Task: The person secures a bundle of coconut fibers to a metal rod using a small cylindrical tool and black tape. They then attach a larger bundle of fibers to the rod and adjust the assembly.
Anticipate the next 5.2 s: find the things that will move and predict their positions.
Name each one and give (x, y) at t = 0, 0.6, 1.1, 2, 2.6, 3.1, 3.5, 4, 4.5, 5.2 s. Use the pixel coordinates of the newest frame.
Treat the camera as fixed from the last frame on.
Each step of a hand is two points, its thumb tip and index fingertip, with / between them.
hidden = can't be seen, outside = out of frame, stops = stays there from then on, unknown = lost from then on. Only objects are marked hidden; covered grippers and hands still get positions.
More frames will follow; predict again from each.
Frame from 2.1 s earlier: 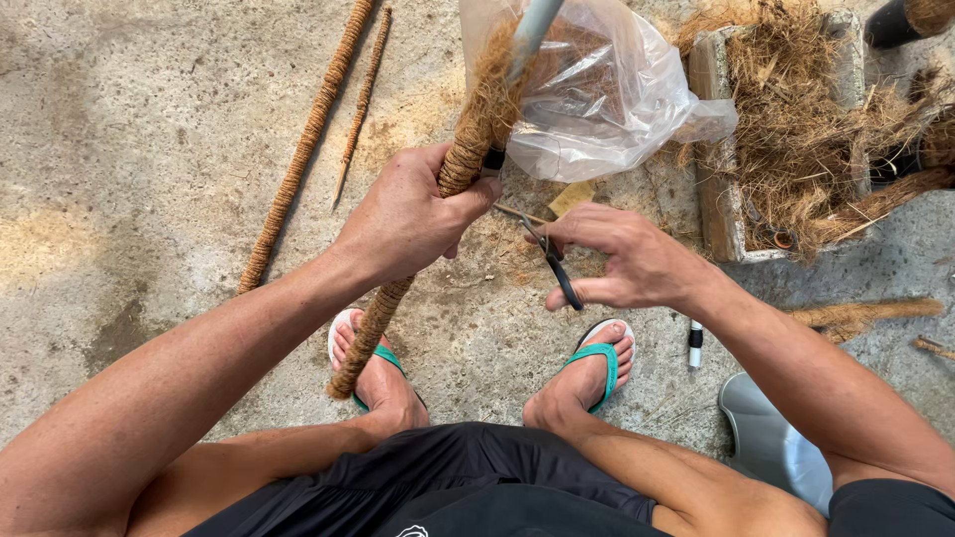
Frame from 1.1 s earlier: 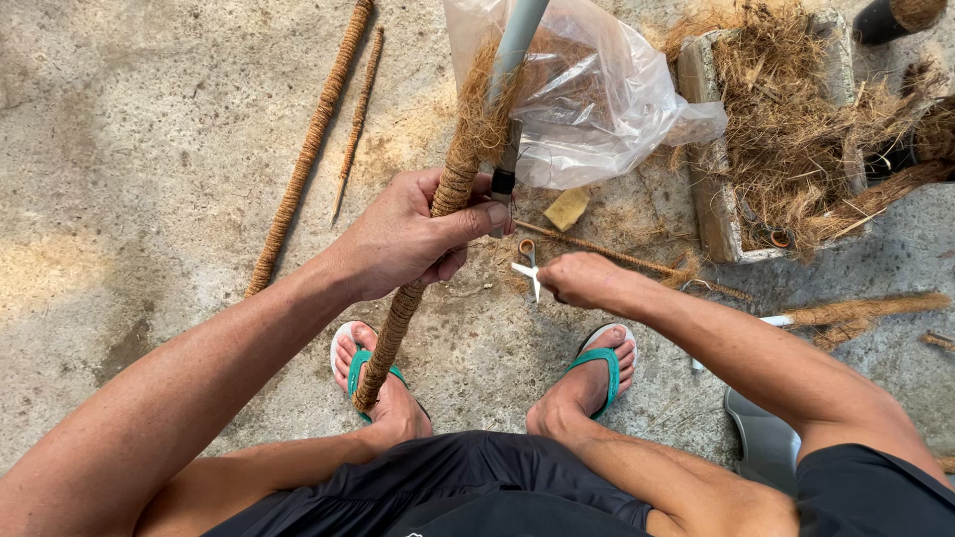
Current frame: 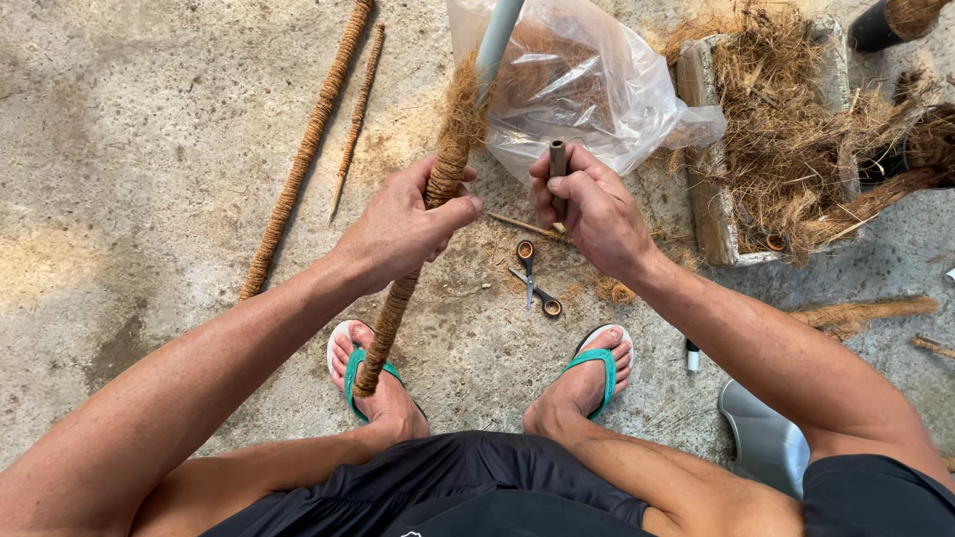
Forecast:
gray rod wrapped in coconut fiber: (443, 186) (464, 192) (475, 196) (439, 221) (453, 197) (389, 219) (438, 228) (393, 222) (420, 219) (370, 239)
small brown tube with black thread: (558, 176) (574, 170) (562, 178) (548, 190) (566, 186) (529, 263) (556, 183) (507, 288) (579, 176) (536, 235)
left hand: (477, 206)/(472, 181) (472, 205)/(473, 184) (494, 209)/(478, 170) (493, 231)/(481, 194) (469, 219)/(458, 180) (427, 216)/(427, 213) (466, 246)/(450, 232) (430, 223)/(445, 206) (444, 241)/(457, 212) (417, 249)/(391, 240)
right hand: (547, 176)/(535, 168) (524, 183)/(530, 171) (509, 185)/(523, 170) (529, 187)/(528, 165) (534, 200)/(551, 214) (500, 281)/(500, 273) (528, 185)/(528, 189) (491, 308)/(489, 291) (553, 191)/(543, 189) (498, 253)/(497, 248)

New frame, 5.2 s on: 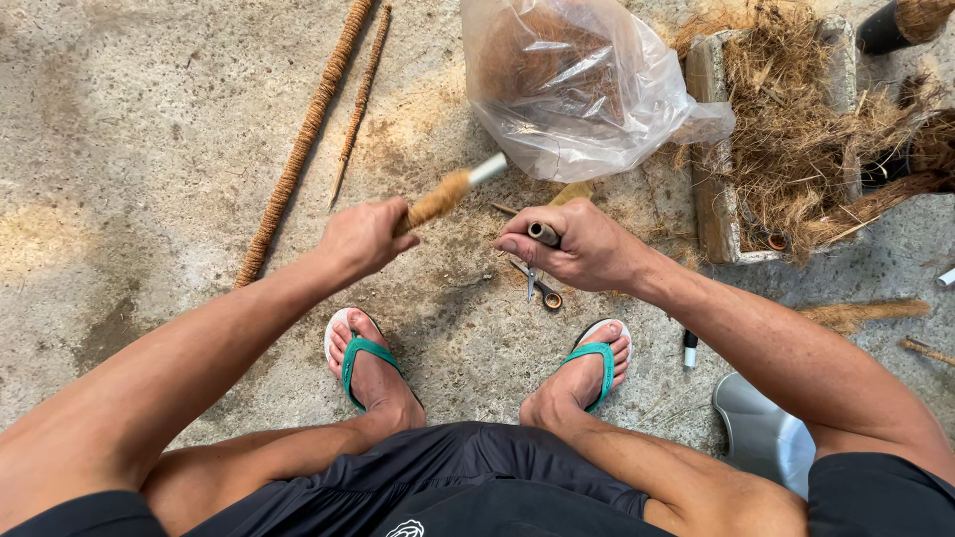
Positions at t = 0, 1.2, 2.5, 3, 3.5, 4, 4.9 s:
gray rod wrapped in coconut fiber: (373, 233) (435, 286) stops
small brown tube with black thread: (545, 234) (546, 158) (598, 100) (584, 97) (556, 146) (532, 162) (543, 163)
left hand: (420, 244)/(393, 234) (510, 204)/(510, 174) (502, 146)/(483, 118) (523, 164)/(522, 164) (508, 131)/(516, 142) (511, 164)/(523, 169) (528, 192)/(556, 136)
right hand: (506, 251)/(504, 246) (511, 172)/(507, 193) (610, 119)/(578, 51) (584, 136)/(594, 91) (558, 182)/(576, 140) (540, 192)/(546, 153) (545, 178)/(588, 133)

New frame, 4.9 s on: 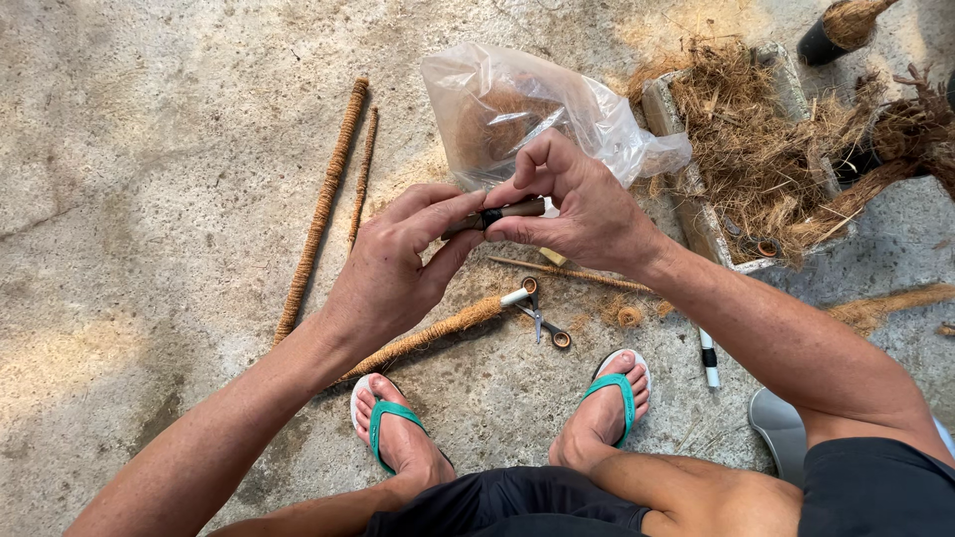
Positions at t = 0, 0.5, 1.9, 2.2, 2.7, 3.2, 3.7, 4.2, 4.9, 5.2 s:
small brown tube with black thread: (491, 216) (492, 216) (446, 195) (471, 244) (453, 225) (438, 190) (436, 208) (451, 249) (450, 230) (457, 219)
left hand: (480, 241)/(491, 194) (478, 240)/(484, 208) (432, 212)/(442, 205) (455, 254)/(466, 243) (437, 235)/(450, 223) (425, 197)/(436, 184) (416, 225)/(422, 217) (437, 261)/(446, 247) (439, 239)/(445, 233) (445, 226)/(455, 216)
right hand: (500, 228)/(527, 186) (498, 230)/(522, 187) (460, 248)/(456, 250) (473, 207)/(465, 219) (474, 207)/(464, 212) (465, 237)/(469, 247) (459, 239)/(458, 239) (465, 223)/(464, 226) (462, 261)/(459, 259) (472, 258)/(467, 264)

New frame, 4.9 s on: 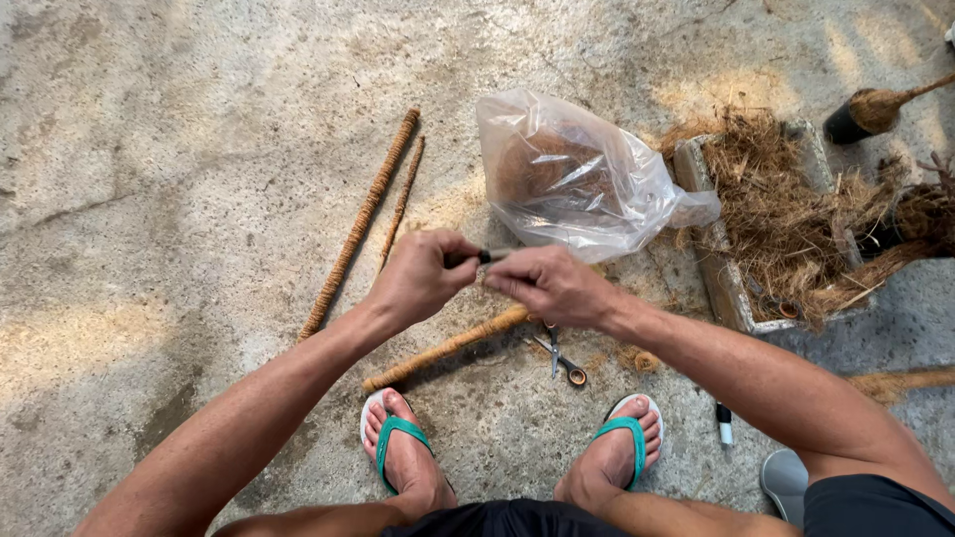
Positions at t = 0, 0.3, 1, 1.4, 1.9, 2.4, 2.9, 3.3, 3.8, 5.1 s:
gray rod wrapped in coconut fiber: (460, 342) (460, 342) (460, 342) (460, 342) (460, 342) (479, 312) (476, 299) (451, 191) (396, 127) (381, 153)
small brown tube with black thread: (485, 257) (496, 248) (500, 301) (492, 321) (500, 267) (524, 291) (551, 293) (683, 179) outside (633, 269)
left hand: (474, 264)/(479, 259) (485, 253)/(494, 245) (483, 305)/(493, 302) (477, 319)/(483, 317) (488, 271)/(494, 267) (488, 321)/(482, 286) (480, 312)/(476, 313) (451, 217)/(448, 201) (381, 134)/(401, 134) (388, 180)/(352, 149)
right hand: (494, 288)/(490, 286) (502, 287)/(495, 292) (505, 281)/(497, 287) (499, 301)/(495, 301) (512, 276)/(501, 266) (521, 277)/(512, 275) (553, 289)/(541, 252) (706, 168)/(691, 108) outside (635, 303)/(598, 246)

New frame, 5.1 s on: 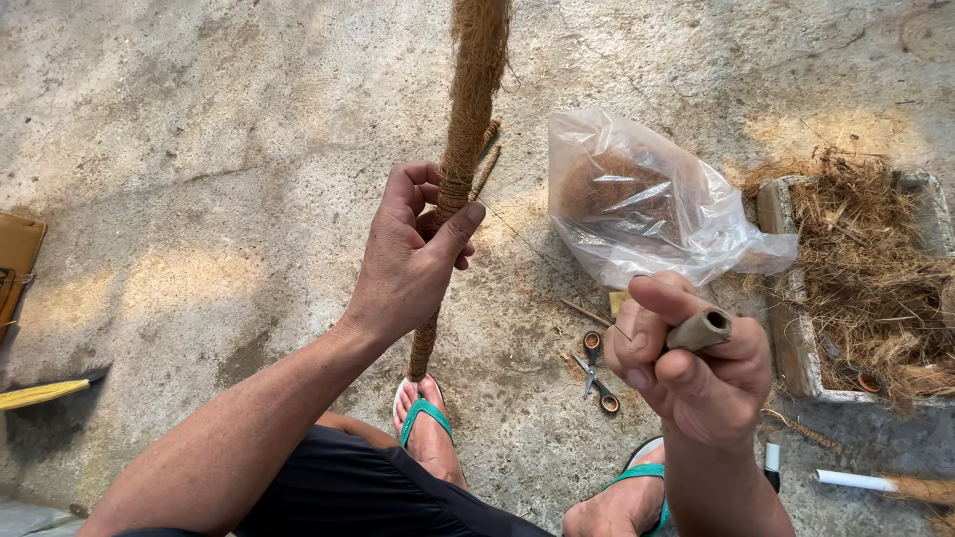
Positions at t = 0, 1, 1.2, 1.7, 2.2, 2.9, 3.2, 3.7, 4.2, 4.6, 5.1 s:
gray rod wrapped in coconut fiber: (454, 194) (460, 201) (464, 198) (452, 195) (464, 197) (470, 196) (474, 196) (488, 212) (497, 219) (503, 226) (521, 254)
small brown tube with black thread: (689, 334) (717, 253) (739, 248) (710, 254) (695, 239) (675, 255) (690, 257) (681, 249) (656, 257) (652, 256) (633, 250)
left hand: (477, 211)/(455, 182) (473, 214)/(479, 209) (482, 218)/(480, 200) (476, 207)/(463, 188) (462, 214)/(461, 173) (471, 206)/(480, 189) (471, 210)/(485, 197) (475, 225)/(504, 212) (480, 232)/(514, 215) (490, 242)/(516, 232) (496, 263)/(545, 246)
right hand: (686, 370)/(656, 304) (723, 273)/(723, 223) (720, 265)/(731, 220) (725, 260)/(722, 226) (726, 237)/(719, 191) (694, 266)/(677, 226) (697, 277)/(694, 234) (710, 254)/(699, 209) (687, 260)/(686, 214) (656, 273)/(676, 234) (624, 269)/(640, 217)

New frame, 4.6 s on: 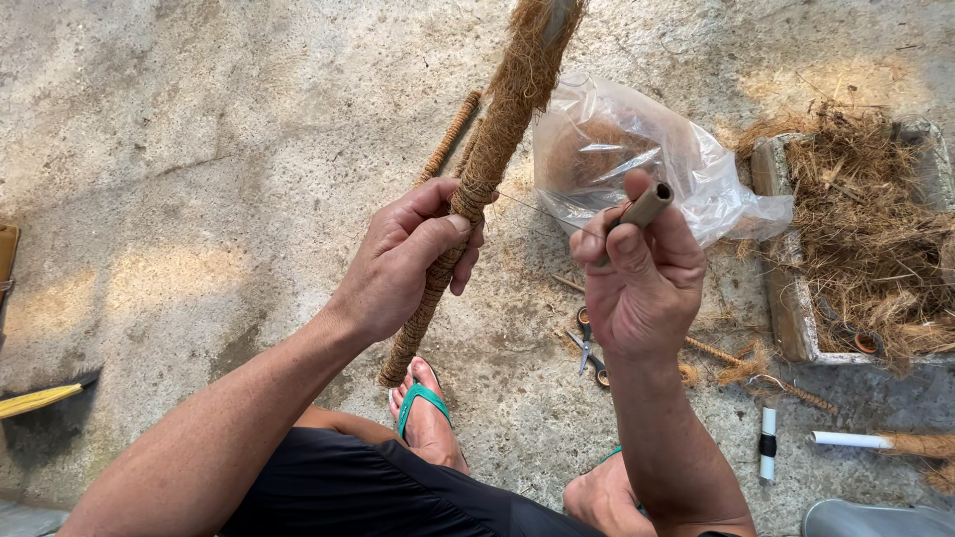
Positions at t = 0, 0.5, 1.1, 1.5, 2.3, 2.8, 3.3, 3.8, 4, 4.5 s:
gray rod wrapped in coconut fiber: (467, 203) (487, 231) (505, 240) (509, 230) (512, 229) (514, 225) (513, 226) (505, 220) (480, 221) (478, 226)
small brown tube with black thread: (630, 221) (609, 217) (598, 221) (572, 229) (556, 230) (556, 232) (552, 239) (544, 248) (531, 263) (530, 265)
left hand: (459, 220)/(487, 207) (466, 242)/(518, 220) (487, 251)/(521, 239) (503, 245)/(523, 228) (507, 246)/(521, 221) (504, 243)/(523, 220) (504, 244)/(518, 214) (510, 245)/(505, 203) (500, 247)/(489, 202) (502, 244)/(490, 169)
right hand: (635, 239)/(654, 196) (600, 238)/(613, 181) (583, 243)/(597, 204) (580, 238)/(583, 192) (580, 231)/(569, 190) (581, 232)/(567, 198) (571, 246)/(570, 205) (560, 256)/(566, 211) (544, 271)/(544, 229) (549, 270)/(534, 225)

